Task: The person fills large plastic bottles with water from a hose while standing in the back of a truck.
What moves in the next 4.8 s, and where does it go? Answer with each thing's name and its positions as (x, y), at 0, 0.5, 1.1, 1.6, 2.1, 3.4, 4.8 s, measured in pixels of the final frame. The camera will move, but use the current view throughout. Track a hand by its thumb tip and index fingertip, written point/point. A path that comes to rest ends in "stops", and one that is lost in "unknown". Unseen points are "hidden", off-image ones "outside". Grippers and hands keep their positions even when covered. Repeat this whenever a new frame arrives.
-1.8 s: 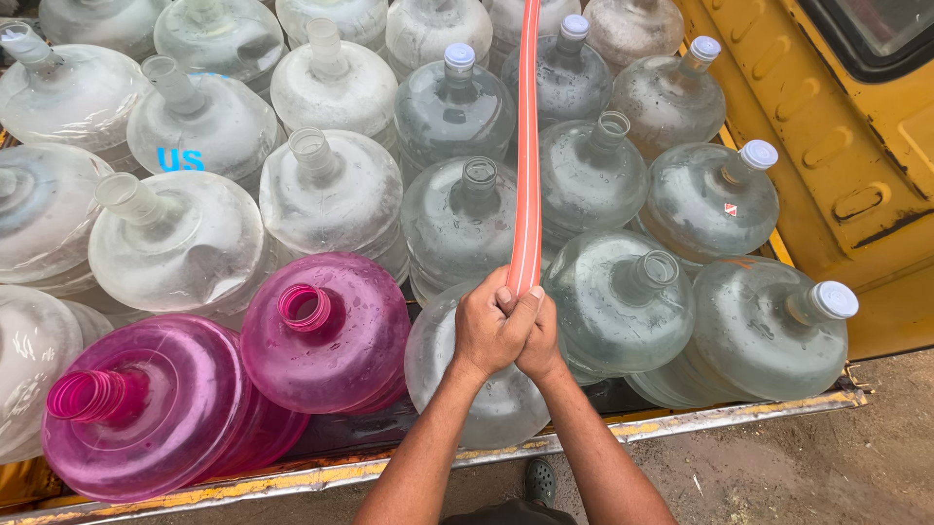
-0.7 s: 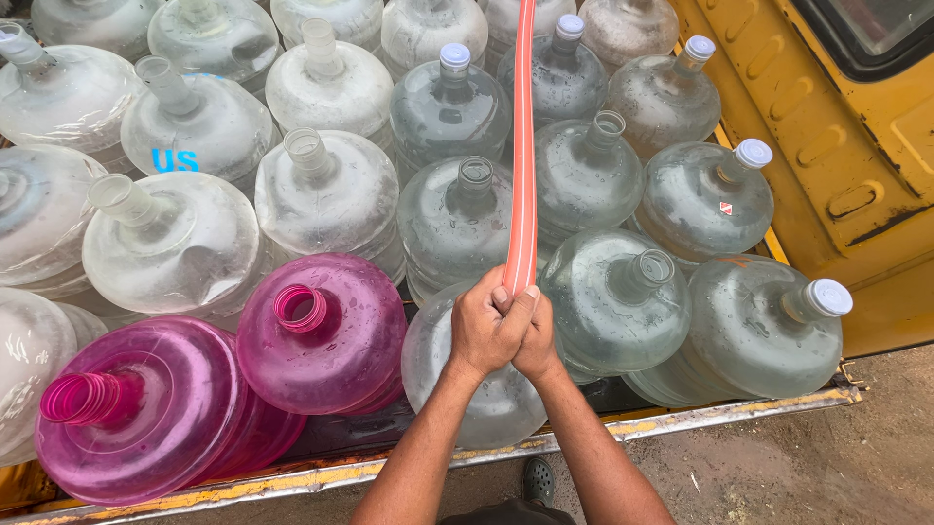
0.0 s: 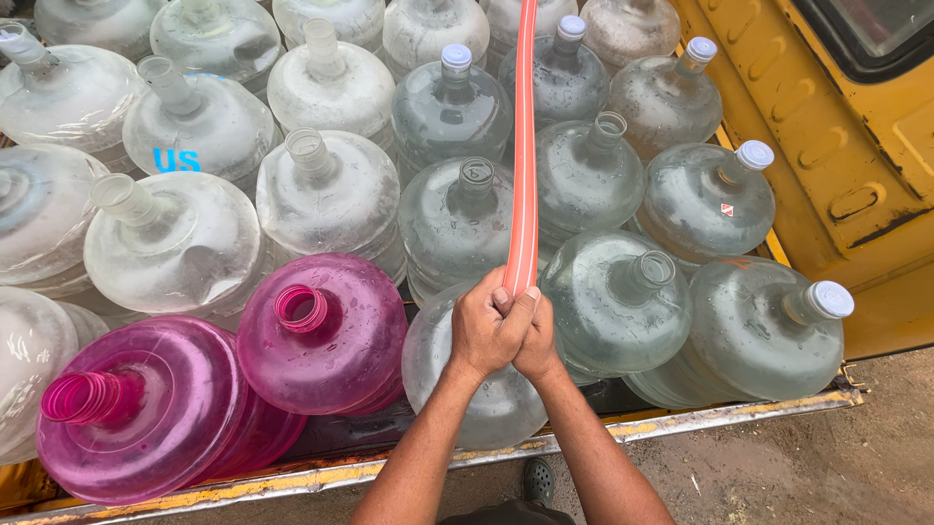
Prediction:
orange hose with white stripes: (525, 160) (524, 159) (527, 159) (526, 157) (527, 156) (552, 146) (575, 141)
left hand: (532, 293)/(524, 276) (531, 292)/(523, 277) (532, 292)/(523, 274) (532, 293)/(524, 272) (533, 290)/(526, 271) (527, 279)/(538, 279) (565, 287)/(565, 272)
right hand: (504, 292)/(497, 313) (503, 291)/(498, 313) (504, 291)/(498, 312) (503, 291)/(497, 313) (505, 292)/(499, 311) (489, 314)/(484, 317) (532, 298)/(516, 301)

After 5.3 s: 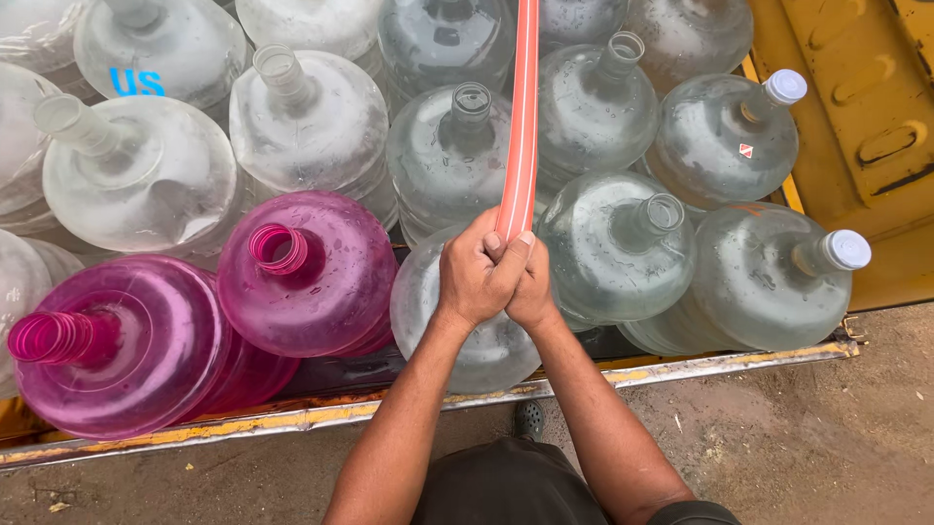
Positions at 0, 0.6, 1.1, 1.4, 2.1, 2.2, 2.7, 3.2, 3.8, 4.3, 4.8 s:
orange hose with white stripes: (524, 128) (529, 116) (560, 82) (549, 72) (562, 69) (584, 69) (568, 84) (574, 76) (556, 92) stops
left hand: (523, 237)/(518, 211) (534, 238)/(529, 215) (546, 245)/(526, 200) (510, 275)/(491, 246) (519, 282)/(516, 281) (514, 282)/(514, 271) (518, 277)/(515, 272) (523, 268)/(517, 268) (515, 267)/(514, 265) (514, 266)/(510, 270) (513, 267)/(509, 271)
right hand: (494, 237)/(491, 257) (509, 234)/(501, 252) (528, 241)/(509, 236) (521, 250)/(500, 260) (559, 122)/(530, 139) (576, 132)/(553, 143) (542, 168)/(533, 208) (546, 167)/(534, 201) (516, 168)/(517, 203) stops

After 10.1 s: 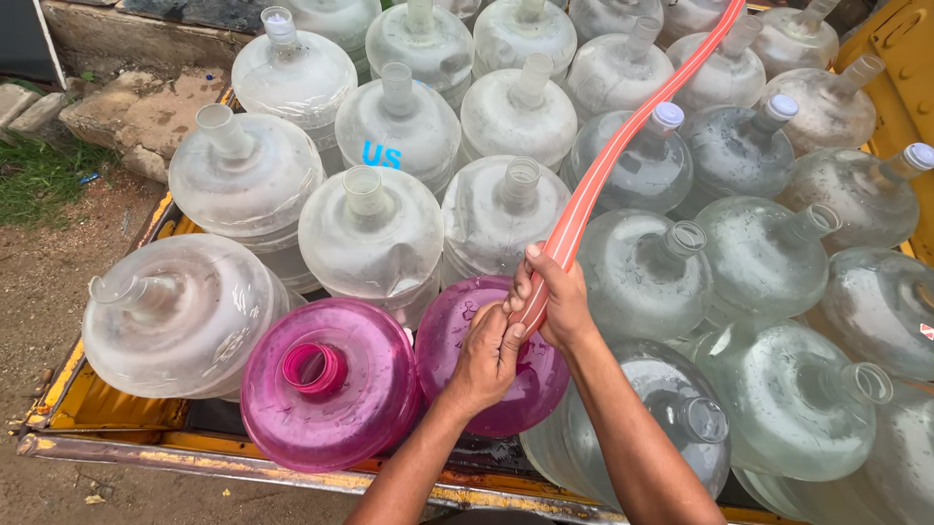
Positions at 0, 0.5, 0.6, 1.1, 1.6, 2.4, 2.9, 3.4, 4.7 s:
left hand: (520, 324)/(518, 310) (521, 319)/(525, 311) (520, 318)/(525, 304) (517, 318)/(520, 288) stops
right hand: (535, 249)/(531, 264) (521, 301)/(504, 297) (512, 303)/(503, 300) stops

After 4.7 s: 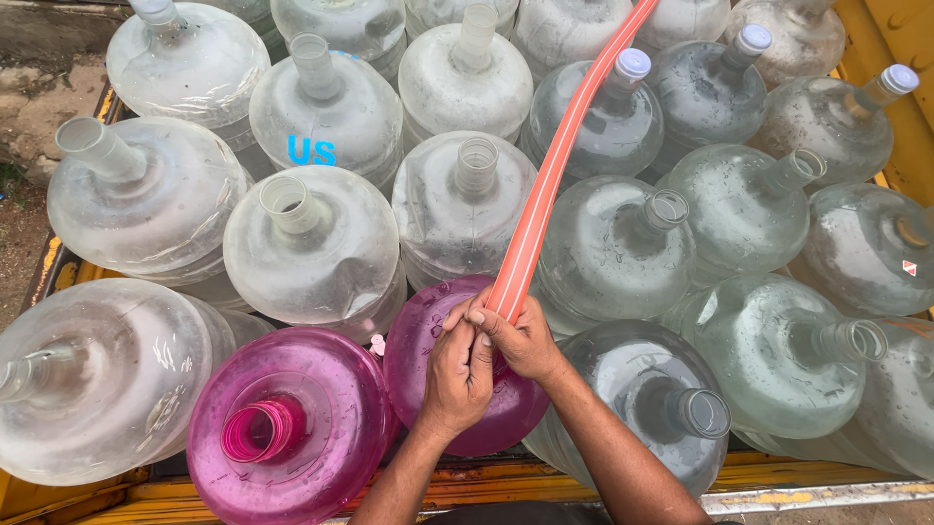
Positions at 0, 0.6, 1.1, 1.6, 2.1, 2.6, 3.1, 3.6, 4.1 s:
orange hose with white stripes: (556, 153) (557, 154) (558, 154) (559, 149) (556, 159) (557, 158) (553, 163) (552, 166) (549, 173)

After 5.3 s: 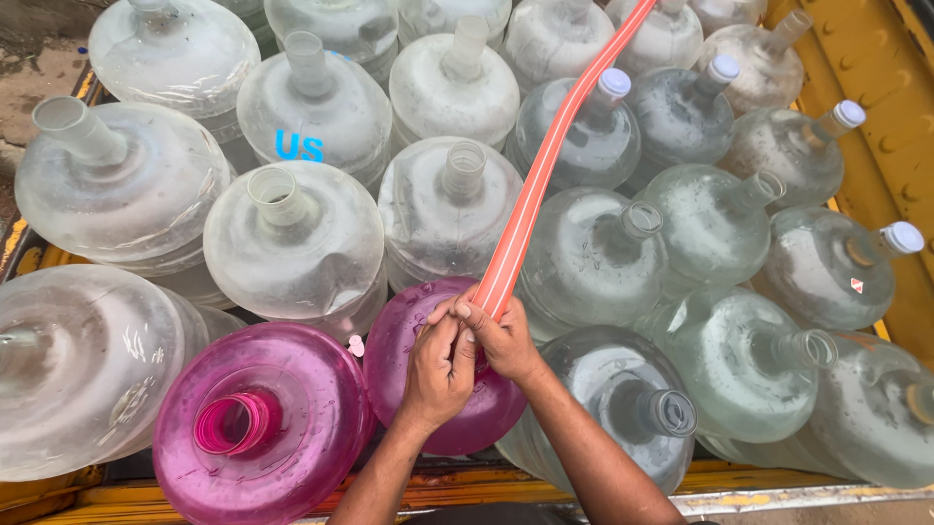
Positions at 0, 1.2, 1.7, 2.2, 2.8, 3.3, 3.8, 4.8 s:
orange hose with white stripes: (546, 156) (555, 170) (523, 179) (525, 207) (533, 192) (535, 193) (529, 192) (536, 178)
right hand: (462, 307)/(456, 310) (458, 303)/(440, 314) (454, 296)/(446, 307) (463, 297)/(450, 308) (464, 294)/(451, 307) (466, 295)/(453, 309) (461, 285)/(454, 270) (459, 296)/(462, 280)

